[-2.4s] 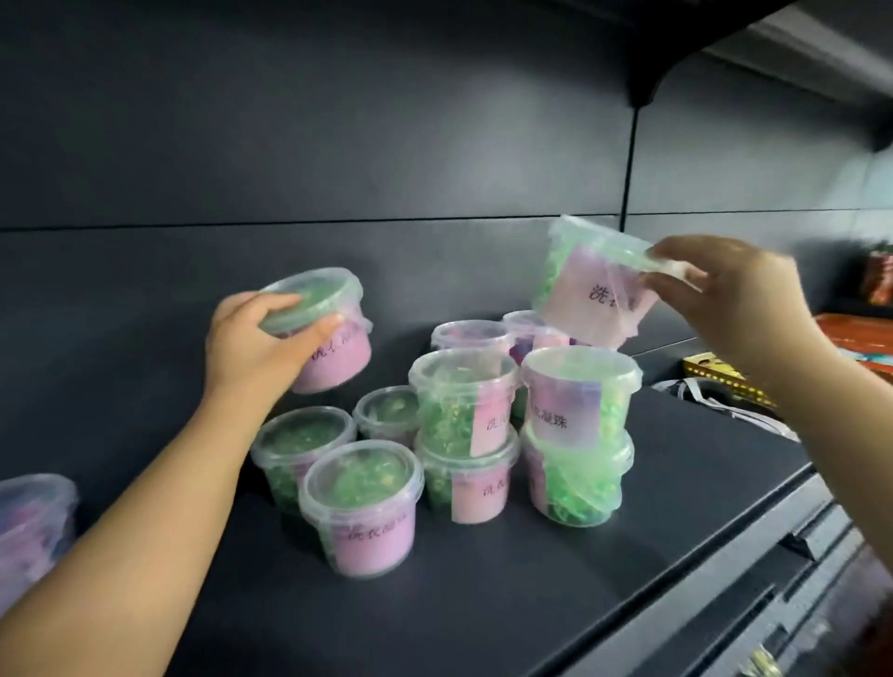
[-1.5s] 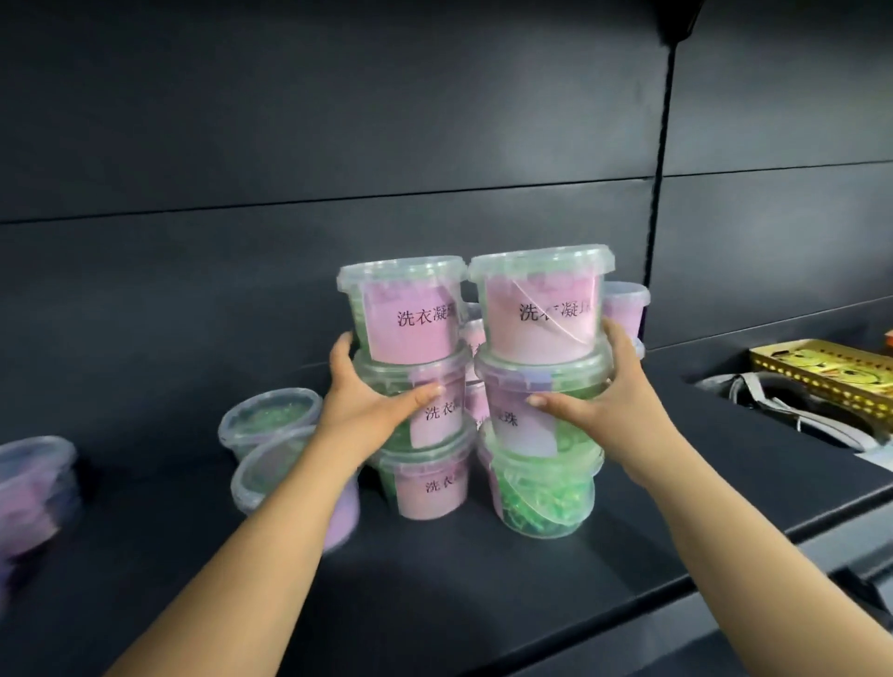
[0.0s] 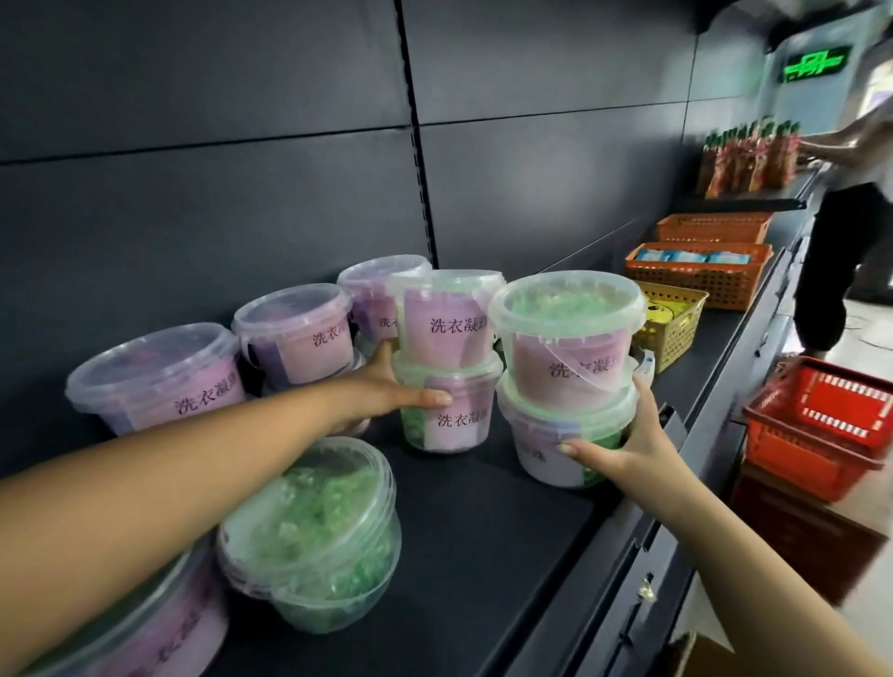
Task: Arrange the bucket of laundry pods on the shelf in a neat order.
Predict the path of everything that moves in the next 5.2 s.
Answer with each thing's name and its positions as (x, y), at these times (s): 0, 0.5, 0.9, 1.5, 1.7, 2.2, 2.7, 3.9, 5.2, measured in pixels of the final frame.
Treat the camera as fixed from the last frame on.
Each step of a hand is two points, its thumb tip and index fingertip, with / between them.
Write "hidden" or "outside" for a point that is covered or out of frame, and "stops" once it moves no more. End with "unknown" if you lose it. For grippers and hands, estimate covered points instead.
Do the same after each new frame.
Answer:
green laundry pod bucket: (446, 318) (423, 337) stops
green laundry pod bucket: (568, 335) (535, 327) stops
purple laundry pod bucket: (160, 380) (160, 380) (160, 380) (187, 388) (175, 374) outside hidden outside hidden
purple laundry pod bucket: (296, 336) (296, 336) (296, 336) (293, 335) (285, 331) outside hidden outside hidden
left hand: (456, 401)/(409, 331) (350, 337)/(321, 271) (157, 340)/(144, 319) (221, 377)/(193, 324) (198, 352)/(166, 310) outside unknown

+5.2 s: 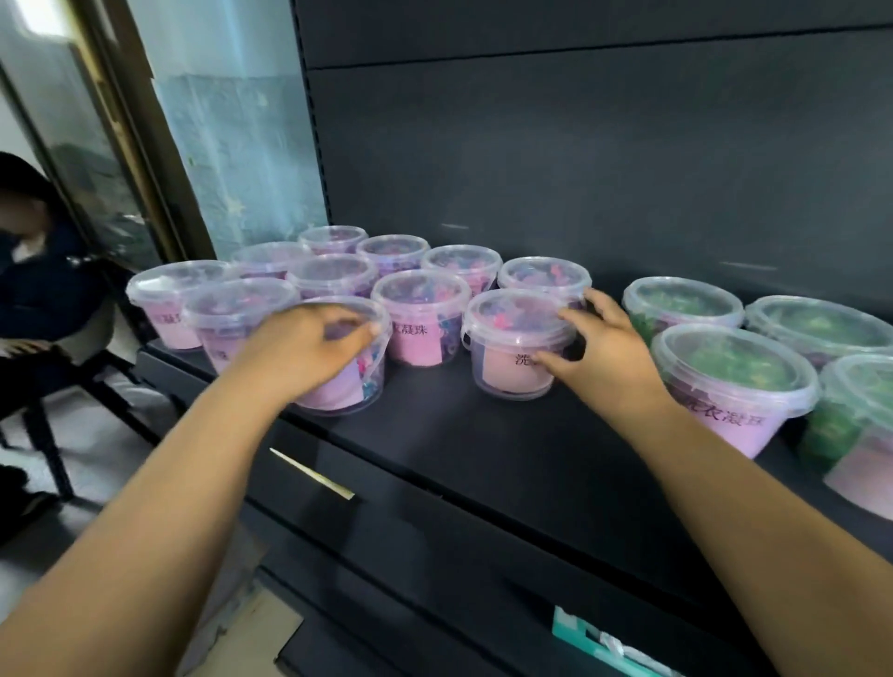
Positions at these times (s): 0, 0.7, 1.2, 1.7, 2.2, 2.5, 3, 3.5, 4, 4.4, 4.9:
purple laundry pod bucket: outside outside outside outside outside outside outside outside outside outside (804, 198)
purple laundry pod bucket: (335, 356) (350, 365) (347, 365) (339, 356) stops
left hand: (386, 324)/(365, 312) (389, 359)/(382, 325) (387, 358)/(383, 323) (619, 303)/(630, 313) outside outside outside outside outside outside (878, 158)/(867, 95)
right hand: (534, 351)/(551, 297) (516, 355)/(549, 333) (496, 343)/(517, 306) (698, 252)/(704, 254) unknown

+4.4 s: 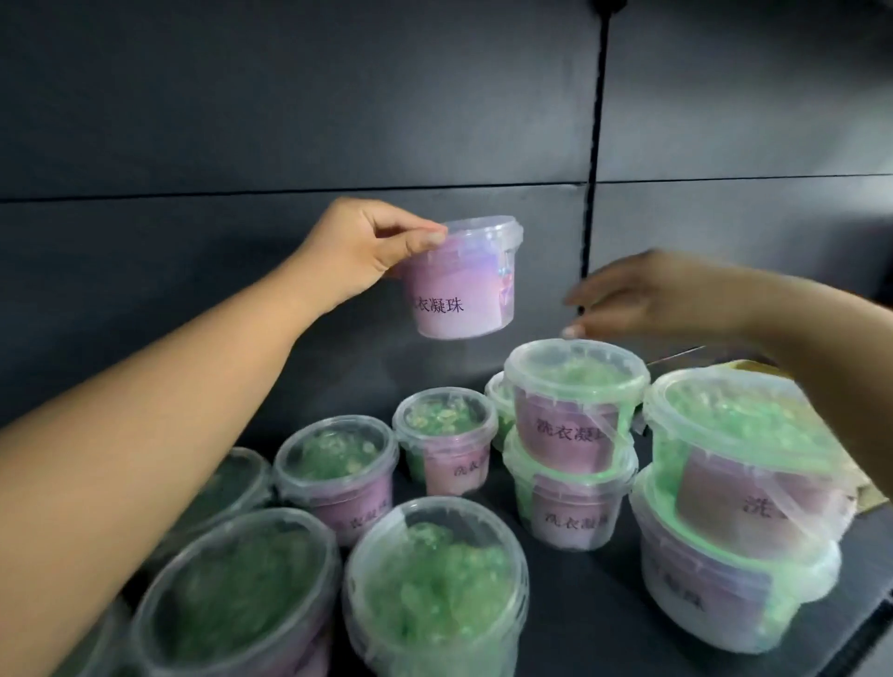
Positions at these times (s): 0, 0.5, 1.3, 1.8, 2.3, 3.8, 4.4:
purple laundry pod bucket: (462, 278) outside hidden hidden hidden hidden hidden
right hand: (556, 333)/(555, 311) outside outside outside unknown

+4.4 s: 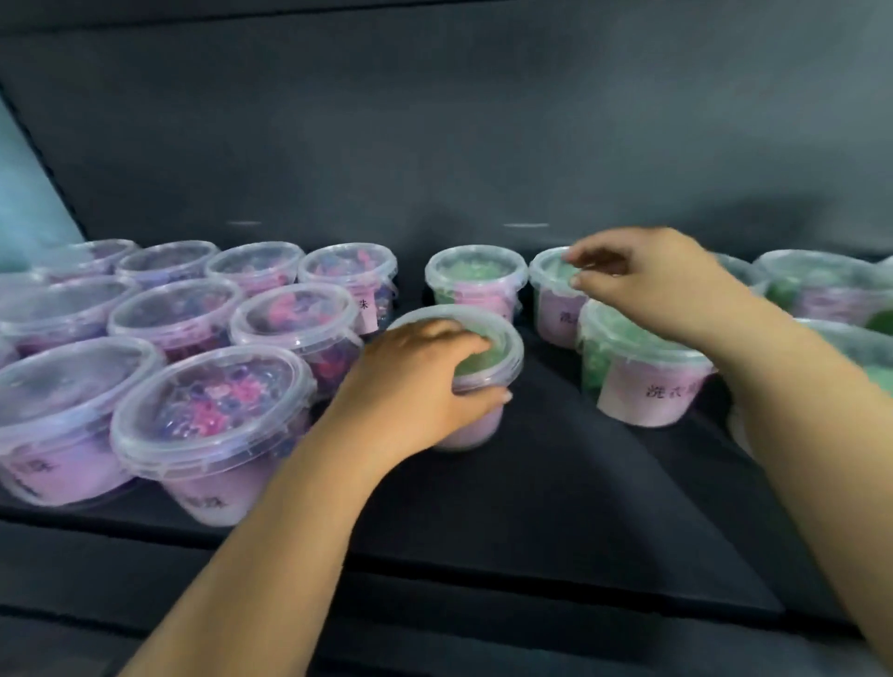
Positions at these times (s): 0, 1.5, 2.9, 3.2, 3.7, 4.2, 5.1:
green laundry pod bucket: (645, 366) (634, 360) (435, 456) (412, 451) (389, 453) stops
green laundry pod bucket: (837, 370) (837, 370) (837, 370) (837, 370) (837, 370) (837, 370) outside
green laundry pod bucket: (460, 377) (432, 352) (433, 348) (433, 348) (433, 348) (459, 335) (469, 345)
green laundry pod bucket: (565, 296) (565, 296) (580, 308) (580, 310) (559, 312) (560, 299) (560, 303)
left hand: (526, 390)/(501, 331) (460, 337)/(473, 314) (469, 518)/(446, 437) (453, 518)/(426, 431) (475, 402)/(443, 376) (473, 340)/(469, 314) (586, 295)/(584, 274)
right hand: (567, 272)/(553, 253) (614, 324)/(641, 324) (570, 308)/(587, 277) (570, 308)/(585, 278) (554, 319)/(574, 280) (542, 302)/(593, 281) (800, 363)/(796, 341)

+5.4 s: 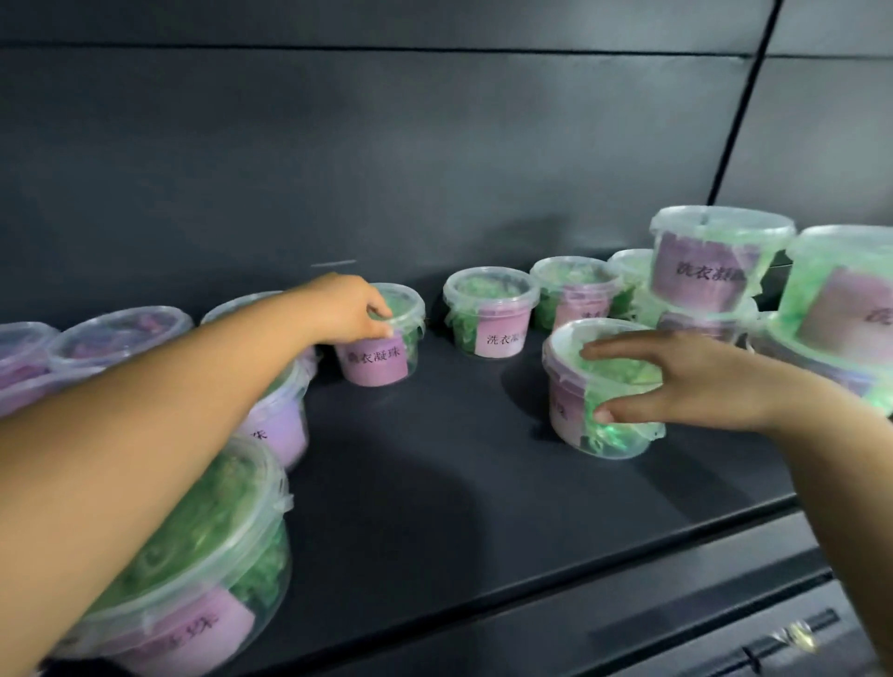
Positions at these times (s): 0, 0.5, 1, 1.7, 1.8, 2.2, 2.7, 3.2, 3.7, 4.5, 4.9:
green laundry pod bucket: (181, 565) (181, 565) (181, 565) (181, 565) (181, 565) (181, 565) (181, 565) (181, 565) (195, 551) (165, 575) (165, 575)
green laundry pod bucket: (607, 388) (368, 435) (400, 439) (376, 403) (374, 404) (370, 404) (370, 399) (379, 401) (382, 373) stops
green laundry pod bucket: (380, 335) (379, 320) (382, 308) stops
green laundry pod bucket: (491, 310) (491, 310) (491, 310) (483, 314) (487, 312) (499, 331) (502, 340) (539, 428) (449, 536) (401, 523) (414, 535)
left hand: (397, 326)/(393, 308) (404, 295)/(384, 316) (415, 342)/(397, 369) (379, 426)/(379, 342) (382, 407)/(381, 344) (407, 319)/(384, 306) (400, 314)/(388, 299) (390, 407)/(404, 380) (245, 557)/(199, 488) (322, 584)/(290, 532) (474, 519)/(404, 495)
right hand: (586, 405)/(559, 339) (438, 462)/(417, 344) (402, 460)/(396, 369) (463, 318)/(476, 277) (478, 335)/(488, 286) (505, 304)/(509, 288) (487, 346)/(497, 310) (535, 464)/(541, 406) (455, 574)/(464, 489) (411, 534)/(485, 415) (638, 424)/(647, 375)

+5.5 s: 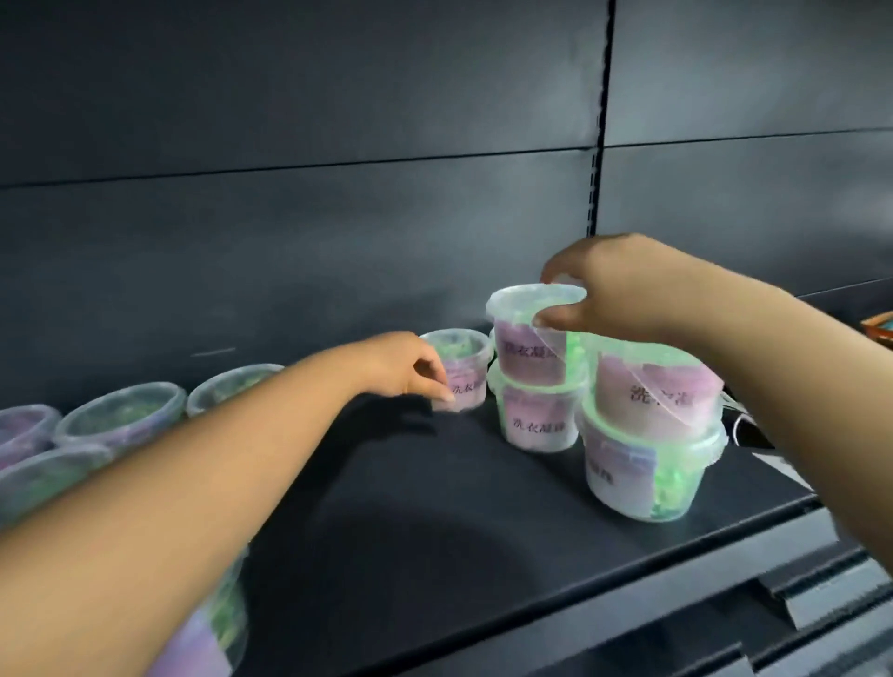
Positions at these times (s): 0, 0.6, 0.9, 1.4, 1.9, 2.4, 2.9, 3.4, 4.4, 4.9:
green laundry pod bucket: (539, 332) (531, 333) (495, 323) (420, 428) (388, 443) (328, 452) (337, 456) (340, 456) (326, 435) (326, 435)
green laundry pod bucket: (659, 388) (659, 388) (659, 388) (659, 388) (659, 388) (659, 388) (659, 388) (659, 388) (659, 388) (658, 366)
green laundry pod bucket: (539, 410) (539, 410) (539, 410) (539, 410) (539, 410) (539, 410) (532, 399) (483, 449) (353, 554) (348, 554)
green laundry pod bucket: (204, 468) (204, 468) (204, 468) (204, 468) (204, 468) (207, 464) (189, 491) stops
green laundry pod bucket: (455, 368) (433, 377) (372, 387) (348, 390) (341, 376) stops
left hand: (454, 399)/(446, 386) (448, 370)/(440, 353) (386, 384)/(376, 365) (358, 388)/(354, 371) (304, 384)/(308, 386) (257, 470)/(239, 445) (355, 465)/(361, 420) (355, 458)/(369, 410) (367, 578)/(374, 504) (361, 575)/(361, 506)
right hand: (529, 307)/(538, 277) (531, 323)/(532, 328) (500, 302)/(496, 293) (426, 436)/(406, 409) (373, 459)/(365, 417) (315, 471)/(315, 429) (479, 400)/(507, 363) (457, 460)/(460, 438) (557, 484)/(573, 431) (656, 405)/(738, 313)

